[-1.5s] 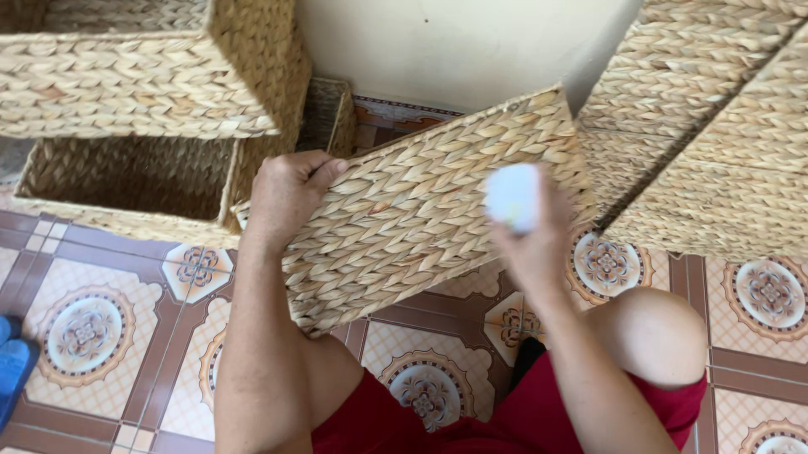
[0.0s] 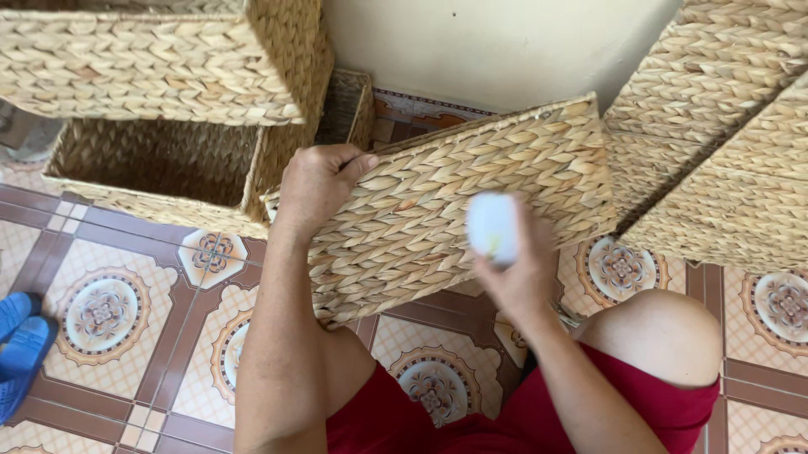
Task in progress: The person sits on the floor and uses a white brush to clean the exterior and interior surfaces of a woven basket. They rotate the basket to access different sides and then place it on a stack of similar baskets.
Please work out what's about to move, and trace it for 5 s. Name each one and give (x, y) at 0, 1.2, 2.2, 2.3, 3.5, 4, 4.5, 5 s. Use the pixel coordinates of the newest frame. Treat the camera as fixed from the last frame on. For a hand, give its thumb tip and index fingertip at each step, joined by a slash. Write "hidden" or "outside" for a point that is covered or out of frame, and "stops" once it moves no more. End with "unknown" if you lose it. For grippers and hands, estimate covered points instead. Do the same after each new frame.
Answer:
woven rectangular basket: (442, 208) (535, 208) (515, 233) (522, 237) (505, 240) (503, 236) stops
white scrub brush: (494, 228) (627, 280) (526, 225) (460, 232) (630, 192) (548, 238) (630, 223) (630, 224)
left hand: (377, 157)/(367, 159) (429, 135)/(437, 166) (405, 146)/(394, 181) (405, 146)/(396, 182) (396, 161)/(397, 191) (394, 161)/(400, 188) (385, 150)/(399, 178) (386, 147)/(396, 177)
right hand: (487, 248)/(530, 196) (649, 307)/(643, 210) (500, 245)/(558, 186) (441, 261)/(495, 197) (581, 210)/(667, 163) (522, 260)/(588, 203) (595, 239)/(678, 204) (595, 241)/(676, 204)

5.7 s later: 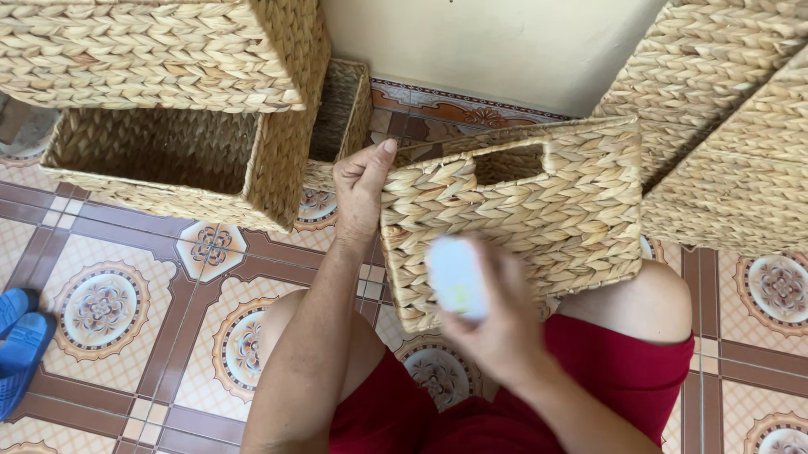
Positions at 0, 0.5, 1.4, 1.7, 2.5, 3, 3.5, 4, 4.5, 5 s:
woven rectangular basket: (511, 217) (508, 224) (514, 222) (508, 219) (505, 214) (499, 193) (517, 193) (516, 192) (488, 228) (333, 297)
white scrub brush: (457, 277) (503, 267) (647, 166) (528, 185) (498, 242) (642, 226) (668, 218) (666, 213) (663, 181) (551, 199)
left hand: (389, 144)/(384, 182) (387, 144)/(378, 181) (395, 144)/(383, 181) (392, 142)/(388, 174) (378, 135)/(375, 172) (371, 133)/(366, 168) (416, 145)/(413, 146) (493, 122)/(461, 136) (349, 204)/(354, 216) (120, 372)/(152, 347)
right hand: (446, 306)/(481, 241) (478, 293)/(531, 236) (613, 174)/(698, 131) (493, 206)/(561, 147) (472, 272)/(525, 212) (610, 234)/(684, 190) (697, 214)/(685, 187) (691, 209)/(682, 183) (680, 193)/(661, 168) (581, 183)/(549, 154)

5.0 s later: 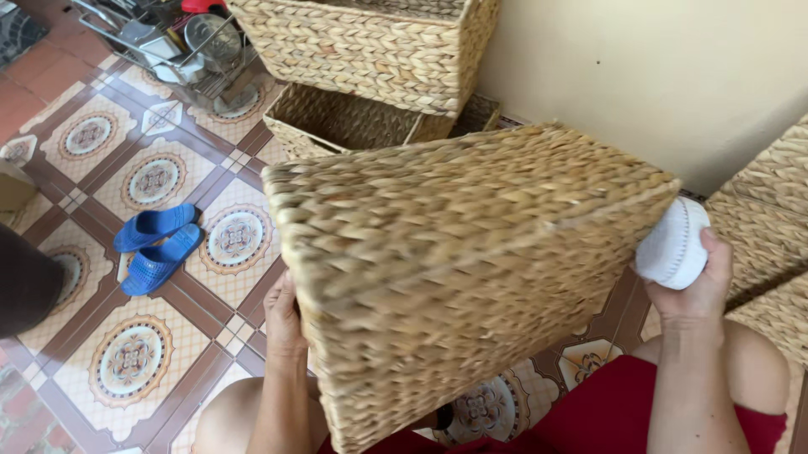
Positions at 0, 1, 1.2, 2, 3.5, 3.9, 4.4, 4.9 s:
woven rectangular basket: (454, 265) (403, 277) (402, 280) (370, 287) (377, 282) (385, 273) stops
white scrub brush: (673, 243) (561, 198) (509, 197) (515, 181) (543, 166) (253, 298) (303, 255) (329, 274)
left hand: (293, 265)/(314, 258) (265, 282)/(289, 267) (264, 281)/(289, 265) (173, 288)/(159, 256) (179, 269)/(184, 254) (158, 274)/(175, 247) stops
right hand: (709, 233)/(679, 204) (564, 192)/(593, 149) (488, 209)/(541, 165) (488, 199)/(528, 155) (516, 183)/(566, 137) (251, 325)/(254, 256) (282, 289)/(294, 222) (321, 304)/(326, 243)

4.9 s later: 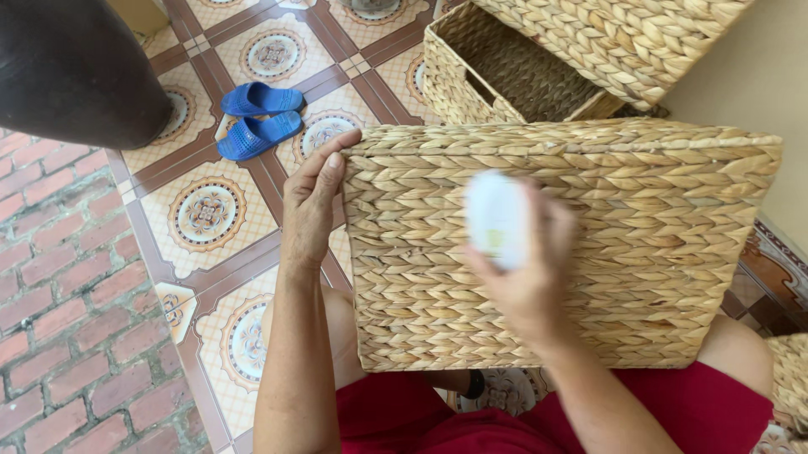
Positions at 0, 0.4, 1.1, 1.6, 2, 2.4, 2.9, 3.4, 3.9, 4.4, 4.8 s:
woven rectangular basket: (549, 242) (545, 244) (523, 252) (515, 248) (515, 243) (523, 242) (529, 235) (530, 232) (540, 234) (559, 239) (539, 245)
white scrub brush: (497, 221) (381, 278) (642, 251) (770, 204) (704, 187) (579, 269) (747, 283) (592, 298) (536, 301) (454, 291) (450, 287)
right hand: (464, 245)/(523, 188) (362, 314)/(390, 250) (592, 264)/(690, 227) (697, 211)/outside (660, 205)/(779, 164) (541, 281)/(626, 247) (684, 287)/(799, 272) (564, 318)/(639, 279) (500, 320)/(571, 274) (434, 322)/(471, 265) (423, 316)/(470, 260)

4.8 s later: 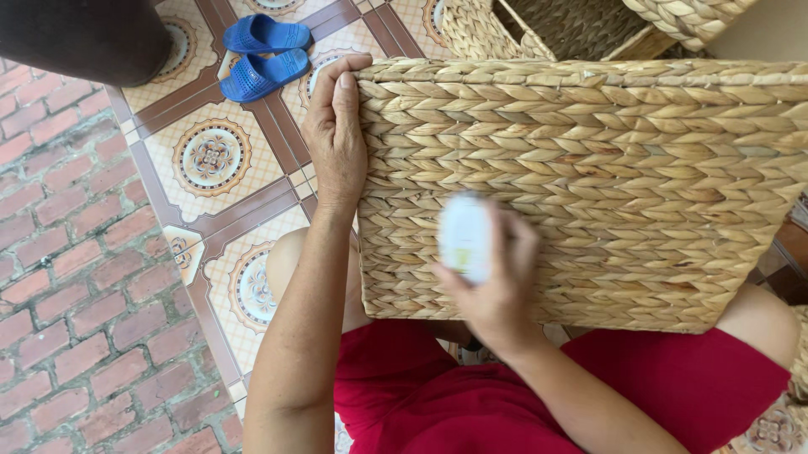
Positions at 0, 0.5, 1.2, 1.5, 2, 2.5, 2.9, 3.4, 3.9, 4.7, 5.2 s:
woven rectangular basket: (568, 195) (573, 193) (578, 189) (562, 183) (553, 180) (546, 182) (545, 179) (542, 178) (536, 179) (537, 179) (559, 183)
white scrub brush: (466, 237) (532, 271) (455, 293) (752, 299) (689, 286) (625, 259) (757, 250) (675, 232) (805, 191) (604, 149) (755, 128)
left hand: (344, 76)/(364, 65) (349, 76)/(370, 62) (348, 78)/(371, 62) (349, 75)/(370, 60) (363, 71)/(379, 65) (358, 71)/(375, 68) (357, 73)/(374, 67) (354, 73)/(371, 68) (358, 74)/(374, 69) (352, 68)/(371, 64) (351, 67)/(371, 52)
right hand: (434, 267)/(490, 208) (499, 297)/(557, 245) (440, 320)/(473, 269) (692, 300)/(807, 285) (641, 295)/(744, 276) (590, 274)/(682, 240) (703, 256)/outside (621, 237)/(738, 212) (714, 196)/outside (567, 174)/(685, 107) (684, 146)/outside

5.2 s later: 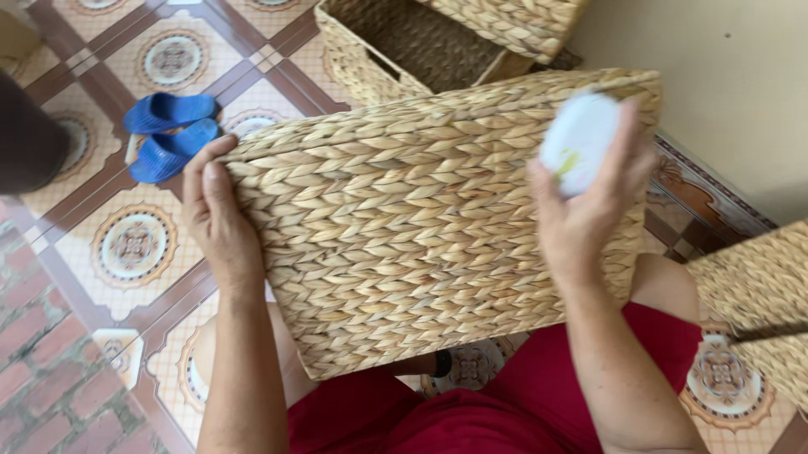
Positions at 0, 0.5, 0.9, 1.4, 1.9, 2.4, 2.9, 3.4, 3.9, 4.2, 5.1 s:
woven rectangular basket: (442, 221) (464, 215) (460, 220) (460, 220) (443, 228) (444, 224) (456, 220) (451, 218) (440, 212) (432, 214) (430, 218)
white scrub brush: (581, 143) (279, 208) (434, 176) (404, 259) (336, 319) (465, 322) (328, 374) (586, 288) (522, 277) (610, 246) (486, 193)
right hand: (538, 165)/(627, 120) (288, 249)/(292, 163) (401, 204)/(451, 143) (388, 297)/(411, 229) (336, 348)/(341, 289) (442, 355)/(468, 296) (338, 411)/(326, 352) (553, 305)/(618, 263) (501, 298)/(557, 244) (566, 261)/(646, 219) (462, 224)/(525, 154)

